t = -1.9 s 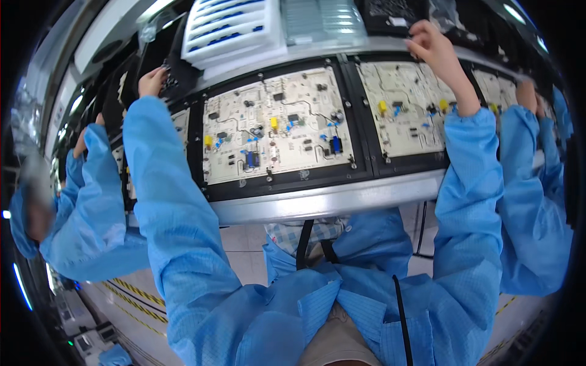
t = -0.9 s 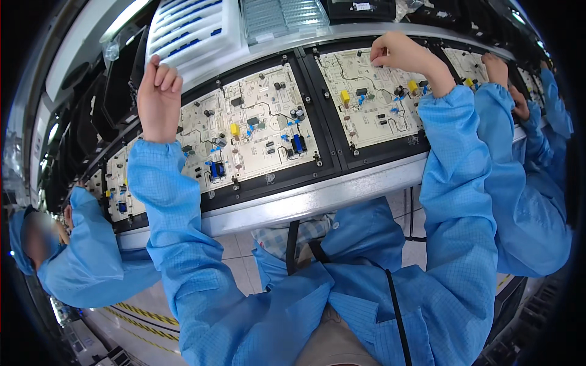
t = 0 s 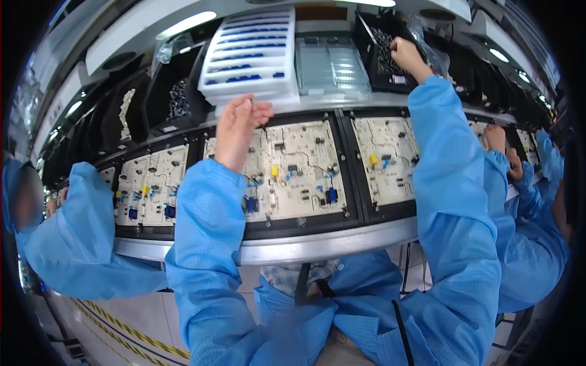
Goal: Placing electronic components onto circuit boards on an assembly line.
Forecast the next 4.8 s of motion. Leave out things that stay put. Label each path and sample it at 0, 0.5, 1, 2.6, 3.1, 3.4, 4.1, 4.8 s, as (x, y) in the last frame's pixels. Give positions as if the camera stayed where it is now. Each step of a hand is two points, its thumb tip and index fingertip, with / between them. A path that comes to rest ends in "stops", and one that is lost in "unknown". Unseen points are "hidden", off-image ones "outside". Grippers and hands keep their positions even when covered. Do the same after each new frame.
small dark cylindrical capacitor: hidden (267, 109) (370, 183) hidden hidden hidden hidden hidden
small black capacitor: hidden hidden (420, 83) hidden (427, 127) (427, 113) hidden hidden
left hand: (241, 103)/(249, 99) (269, 111)/(268, 102) (365, 190)/(367, 176) (398, 189)/(394, 181) (396, 192)/(396, 183) (400, 185)/(397, 183) (402, 188)/(396, 182) (396, 185)/(395, 180)
right hand: (383, 51)/(384, 47) (391, 64)/(394, 62) (421, 87)/(424, 83) (423, 97)/(425, 97) (429, 127)/(428, 123) (430, 118)/(427, 111) (431, 114)/(431, 107) (433, 113)/(431, 108)

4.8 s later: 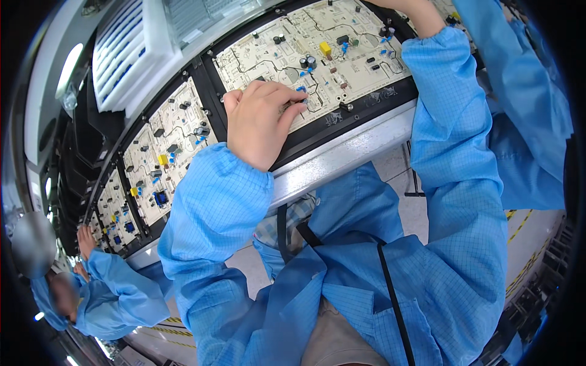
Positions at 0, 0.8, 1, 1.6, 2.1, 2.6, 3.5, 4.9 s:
small black capacitor: hidden hidden outside (349, 10) (350, 11) (358, 15) hidden hidden
blue and black transformer: hidden hidden hidden hidden hidden (137, 32) (141, 27) (160, 90)
flat black rectangular component: hidden hidden hidden hidden hidden hidden outside (229, 71)
left hand: (302, 108)/(300, 101) (308, 110)/(306, 100) (305, 113)/(299, 107) (108, 92)/(109, 87) (85, 103)/(83, 100) (138, 37)/(135, 35) (143, 32)/(133, 27) (144, 92)/(161, 76)
right hand: outside outside outside (356, 10)/(351, 5) (355, 10)/(351, 7) (362, 12)/(355, 6) outside (248, 65)/(246, 56)

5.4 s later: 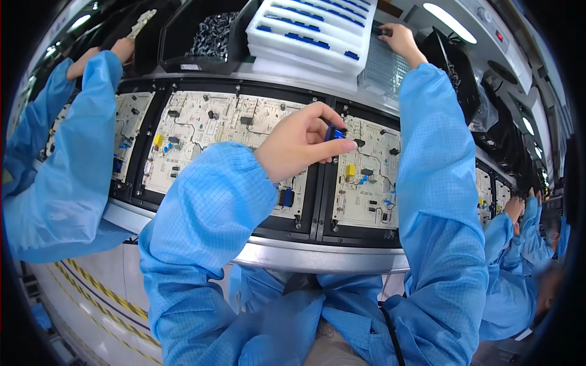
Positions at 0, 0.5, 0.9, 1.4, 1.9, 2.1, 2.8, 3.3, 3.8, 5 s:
blue and black transformer: (336, 135) (358, 160) (406, 207) (402, 212) (399, 215) (412, 212) (396, 207) (394, 207) (395, 207) (402, 217)
flat black rectangular component: (383, 32) (427, 59) (457, 145) hidden hidden hidden hidden hidden hidden (425, 149)
left hand: (350, 147)/(340, 130) (355, 168)/(359, 149) (393, 212)/(395, 189) (384, 219)/(386, 203) (374, 215)/(386, 198) (386, 212)/(398, 195) (372, 206)/(378, 189) (374, 207)/(374, 189) (374, 208)/(374, 191) (334, 31)/(334, 13)
right hand: (378, 37)/(379, 27) (436, 68)/(438, 57) (453, 145)/(457, 137) (453, 152)/(458, 148) (452, 154)/(456, 148) (455, 154)/(460, 148) (457, 152)/(460, 146) (459, 154)/(462, 148) (459, 154)/(462, 148) (418, 149)/(413, 141)

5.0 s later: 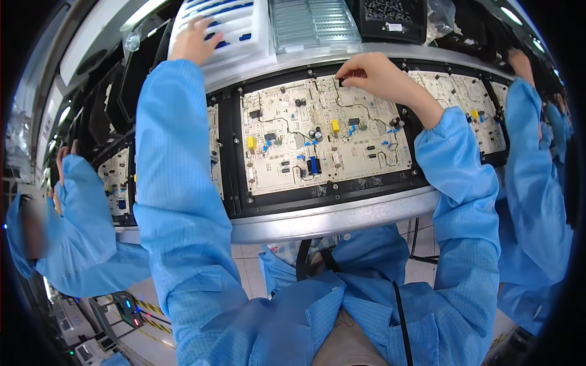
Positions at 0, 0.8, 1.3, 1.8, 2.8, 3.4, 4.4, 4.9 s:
flat black rectangular component: (341, 81) (332, 94) (333, 98) (332, 99) stops
blue and black transformer: hidden (218, 21) (216, 10) (335, 128) (377, 160) (400, 164) (390, 152) (390, 146)
left hand: (217, 29)/(210, 15) (220, 23)/(217, 18) (222, 12)/(217, 10) (347, 115)/(343, 108) (380, 147)/(375, 158) (394, 174)/(403, 156) (389, 166)/(383, 137) (376, 149)/(379, 131)
right hand: (346, 84)/(339, 78) (338, 94)/(331, 89) (339, 101)/(332, 93) outside (391, 6)/(391, 6) (427, 45)/(427, 47) (430, 53)/(433, 51) (433, 56)/(433, 54)

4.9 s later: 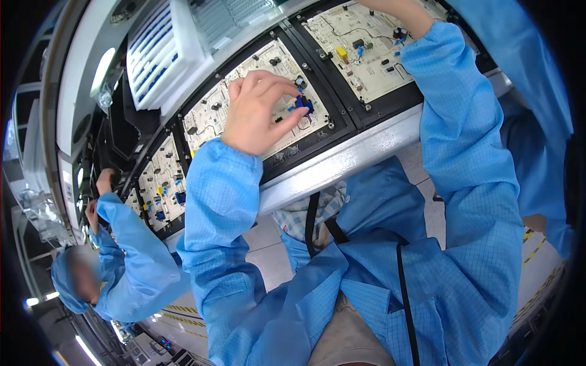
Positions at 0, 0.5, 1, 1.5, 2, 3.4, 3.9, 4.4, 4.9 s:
blue and black transformer: (304, 105) (298, 103) (295, 104) (300, 112) (298, 116) stops
small black capacitor: hidden hidden hidden hidden (328, 3) (374, 18) hidden hidden hidden
left hand: (299, 113)/(294, 94) (293, 108)/(286, 95) (287, 109)/(283, 96) (299, 121)/(289, 103) (305, 125)/(290, 105) (180, 88)/(181, 88) (153, 102)/(154, 101) (145, 110)/(144, 112) (151, 106)/(149, 108)
right hand: outside outside outside outside outside (384, 17)/(383, 12) (330, 0)/outside outside outside

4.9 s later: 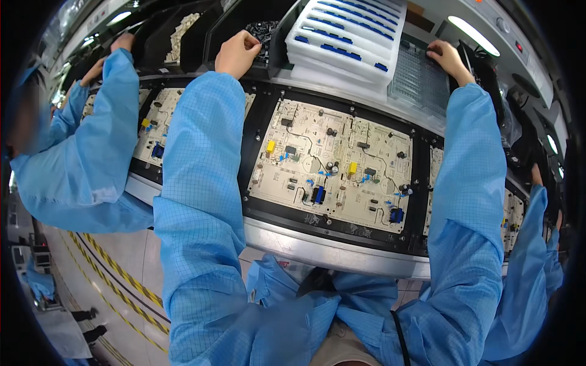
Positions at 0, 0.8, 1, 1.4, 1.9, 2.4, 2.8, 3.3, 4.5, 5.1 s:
flat black rectangular component: (429, 50) (359, 196) (391, 172) (454, 167) (461, 158) (441, 166) stops
small dark cylindrical capacitor: (259, 44) hidden hidden hidden hidden hidden (374, 239) (375, 210) (377, 214) (376, 209)
left hand: (258, 46)/(252, 45) (355, 94)/(356, 90) (373, 136)/(363, 130) (364, 130)/(356, 126) (366, 160)/(382, 145) (359, 251)/(368, 243) (366, 247)/(377, 235) (368, 216)/(374, 207) (373, 220)/(379, 211) (373, 214)/(378, 207)
right hand: (427, 52)/(429, 46) (365, 195)/(363, 185) (397, 171)/(395, 159) (455, 166)/(455, 157) (463, 155)/(463, 145) (439, 160)/(437, 153) (436, 165)/(437, 155) (457, 78)/(457, 72) (444, 64)/(441, 60) (426, 55)/(427, 53)

